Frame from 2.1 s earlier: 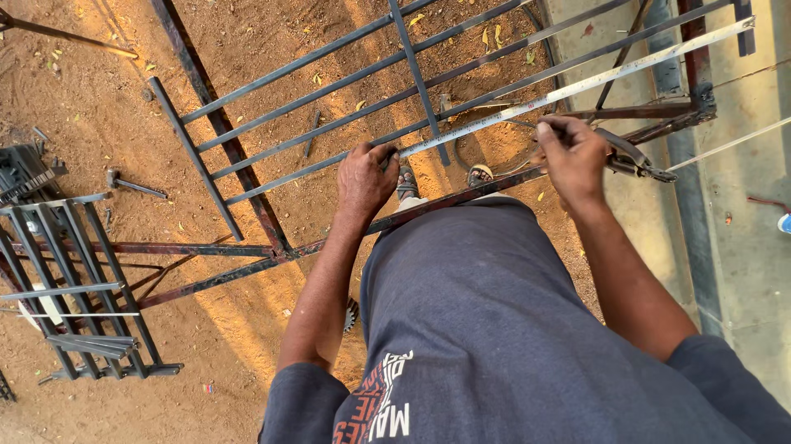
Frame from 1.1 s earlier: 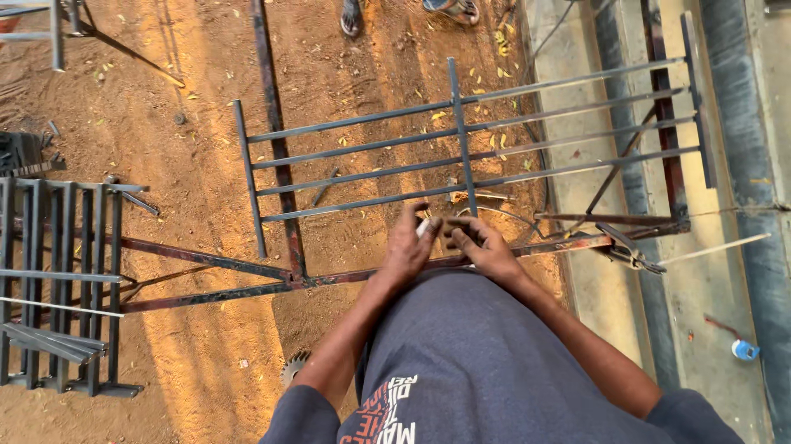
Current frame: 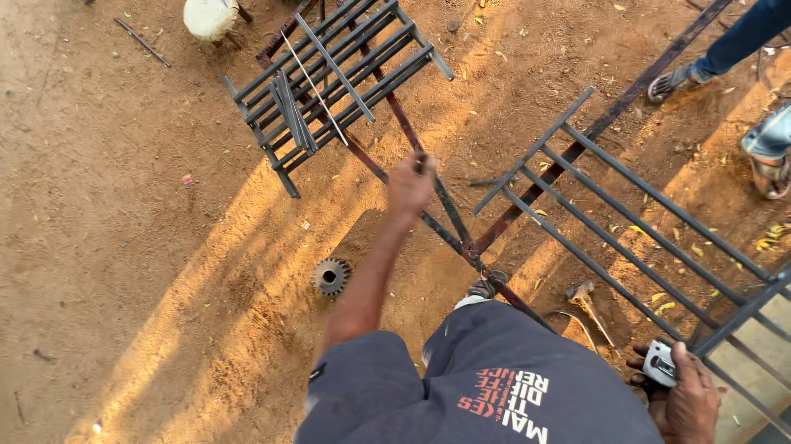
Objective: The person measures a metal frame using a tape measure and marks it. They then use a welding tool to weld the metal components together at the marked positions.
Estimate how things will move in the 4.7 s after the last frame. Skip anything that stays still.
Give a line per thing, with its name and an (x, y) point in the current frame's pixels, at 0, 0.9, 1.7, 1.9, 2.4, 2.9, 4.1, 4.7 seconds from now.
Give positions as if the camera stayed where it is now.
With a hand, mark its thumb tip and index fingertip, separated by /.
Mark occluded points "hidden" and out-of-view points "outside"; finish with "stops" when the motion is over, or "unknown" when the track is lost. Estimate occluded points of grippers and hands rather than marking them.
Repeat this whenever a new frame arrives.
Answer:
white and green tape measure: (661, 364) (710, 403) (708, 402) (711, 411) (698, 437) (697, 434) (706, 377) (710, 359)
short square metal bar: hidden hidden (264, 123) (273, 114) (265, 117) (527, 217) (631, 278) (623, 278)
short square metal bar: hidden hidden (264, 123) (273, 115) (264, 117) (526, 217) (703, 363) (699, 352)
left hand: (434, 158)/(428, 151) (290, 125)/(284, 127) (281, 130)/(281, 131) (288, 109)/(274, 130) (283, 121)/(275, 125) (513, 239)/(521, 231) (660, 354)/(677, 341) (616, 286)/(614, 262)
right hand: (682, 346)/(658, 342) (714, 381)/(704, 387) (702, 380)/(701, 385) (702, 391)/(702, 395) (686, 416)/(685, 418) (683, 412)/(689, 414) (699, 355)/(691, 353) (699, 345)/(696, 355)

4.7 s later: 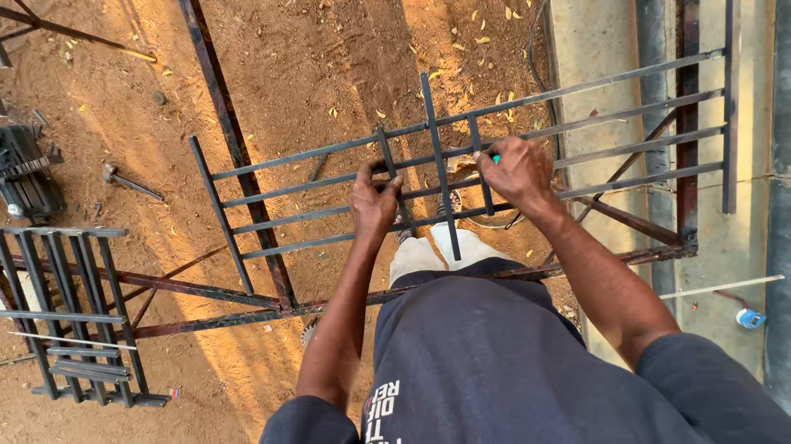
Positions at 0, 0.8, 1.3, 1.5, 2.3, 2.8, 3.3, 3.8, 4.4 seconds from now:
white and green tape measure: (496, 157) (498, 156) (513, 156) (529, 150) (554, 151) (586, 123) (587, 105) stops
short square metal bar: (392, 175) (409, 171) stops
left hand: (398, 182)/(383, 165) (412, 181)/(399, 154) (414, 182)/(401, 153) (408, 172)/(391, 157) (367, 158)/(372, 157) (412, 180)/(400, 166) (414, 181)/(402, 158) stops
right hand: (479, 158)/(490, 160) (480, 156)/(497, 157) (482, 158)/(497, 156) (499, 157)/(507, 140) (542, 159)/(532, 147) (578, 132)/(574, 124) (576, 115)/(570, 115) stops

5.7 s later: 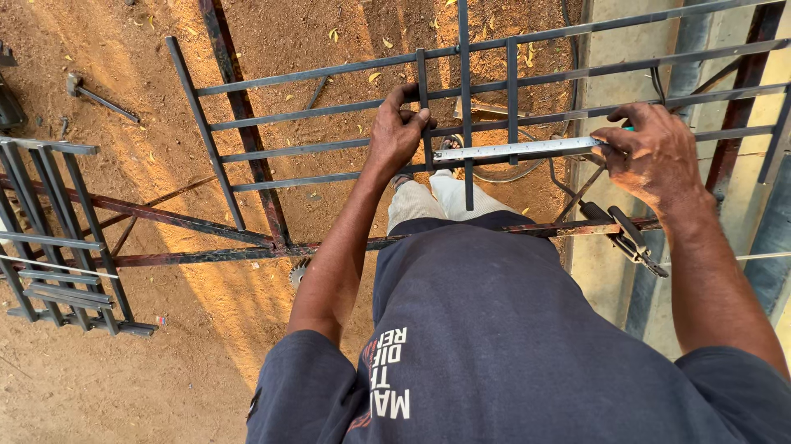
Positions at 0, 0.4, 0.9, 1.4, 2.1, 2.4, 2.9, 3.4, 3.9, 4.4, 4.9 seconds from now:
white and green tape measure: (619, 136) (620, 136) (619, 134) (620, 135) (630, 126) (644, 62) (634, 54) (634, 53) (633, 52) (632, 131) (615, 145)
left hand: (424, 112)/(416, 86) (423, 114)/(416, 89) (422, 114)/(413, 87) (424, 115)/(416, 91) (423, 116)/(414, 91) (426, 118)/(414, 89) (427, 122)/(422, 98) (425, 128)/(418, 102) (425, 127)/(418, 102) (423, 126)/(414, 100) (422, 121)/(414, 95)
right hand: (606, 152)/(598, 143) (604, 151)/(597, 141) (602, 150)/(597, 141) (603, 153)/(597, 142) (614, 137)/(609, 130) (628, 77)/(623, 71) (615, 68)/(613, 65) (616, 69)/(611, 62) (615, 70)/(612, 63) (615, 142)/(610, 134) (598, 157)/(594, 149)

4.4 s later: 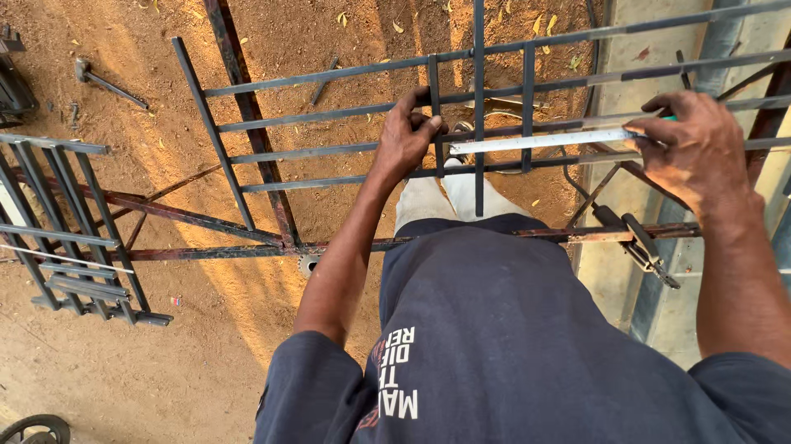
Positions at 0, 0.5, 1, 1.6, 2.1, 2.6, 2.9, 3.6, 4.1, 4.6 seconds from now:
white and green tape measure: (659, 126) (640, 142) (640, 141) (640, 141) (669, 57) (664, 43) (663, 44) (664, 43) (651, 126) (636, 148)
right hand: (639, 137)/(635, 129) (621, 153)/(616, 144) (618, 151)/(615, 143) (619, 152)/(614, 144) (644, 77)/(644, 67) (648, 60)/(639, 54) (641, 62)/(637, 57) (640, 61)/(637, 56) (641, 136)/(631, 132) (619, 158)/(614, 152)

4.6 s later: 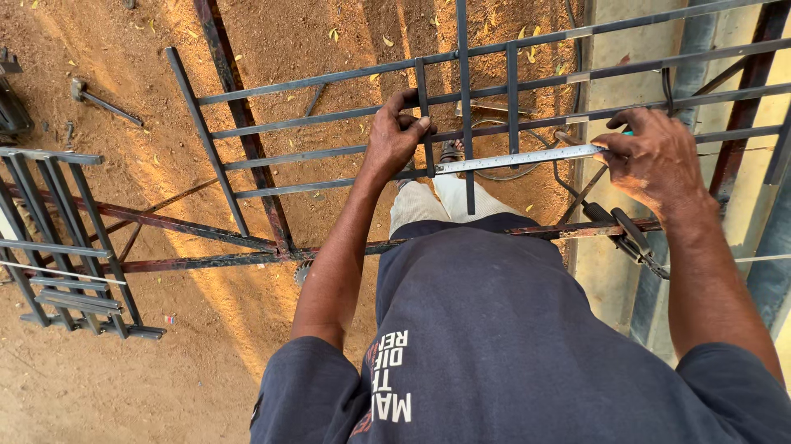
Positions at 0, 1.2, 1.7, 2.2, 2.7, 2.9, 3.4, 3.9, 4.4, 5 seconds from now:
white and green tape measure: (620, 142) (591, 133) (324, 230) (280, 245) (271, 262) stops
short square metal bar: (425, 117) (423, 133) stops
black welding electrode holder with rod: (627, 238) (627, 238) (627, 238) (627, 238) (630, 225) (627, 224) (660, 241) (527, 186) (487, 192) (478, 190)
left hand: (425, 120)/(417, 95) (413, 101)/(386, 75) (352, 208)/(327, 201) (308, 229)/(281, 223) (367, 151)/(351, 128) (413, 109)/(402, 81) (426, 106)/(407, 75) (423, 108)/(404, 70) (417, 108)/(409, 82) (417, 109)/(407, 85)
right hand: (606, 153)/(600, 148) (574, 106)/(591, 74) (459, 203)/(456, 173) (483, 210)/(490, 197) (613, 195)/(615, 185) (634, 183)/(605, 165) (632, 209)/(658, 203) (484, 192)/(534, 135) (439, 197)/(510, 135) (430, 196)/(496, 137)

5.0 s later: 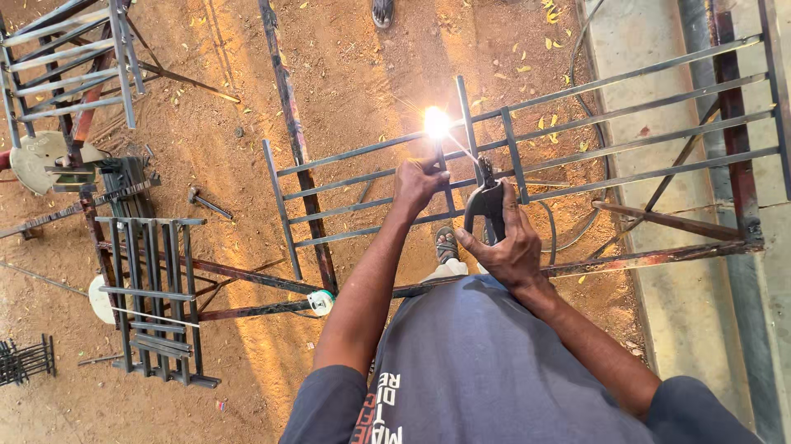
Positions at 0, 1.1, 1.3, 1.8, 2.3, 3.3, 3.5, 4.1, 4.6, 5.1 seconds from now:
short square metal bar: (442, 170) (445, 173) (444, 174) (443, 173) (438, 183) (431, 183) (434, 182) (434, 182) (434, 168) (434, 168)
black welding electrode holder with rod: (487, 206) (488, 209) (487, 209) (522, 228) (444, 335) (409, 322) stops
left hand: (446, 174)/(437, 158) (443, 173)/(440, 165) (444, 176)/(439, 164) (441, 169)/(432, 161) (456, 164)/(446, 161) (462, 162)/(452, 155) (459, 156)/(452, 152) (453, 150)/(455, 153) stops
right hand: (458, 236)/(511, 180) (456, 240)/(509, 182) (454, 241)/(509, 182) (479, 239)/(543, 196) (453, 321)/(481, 301) (430, 314)/(451, 293) stops

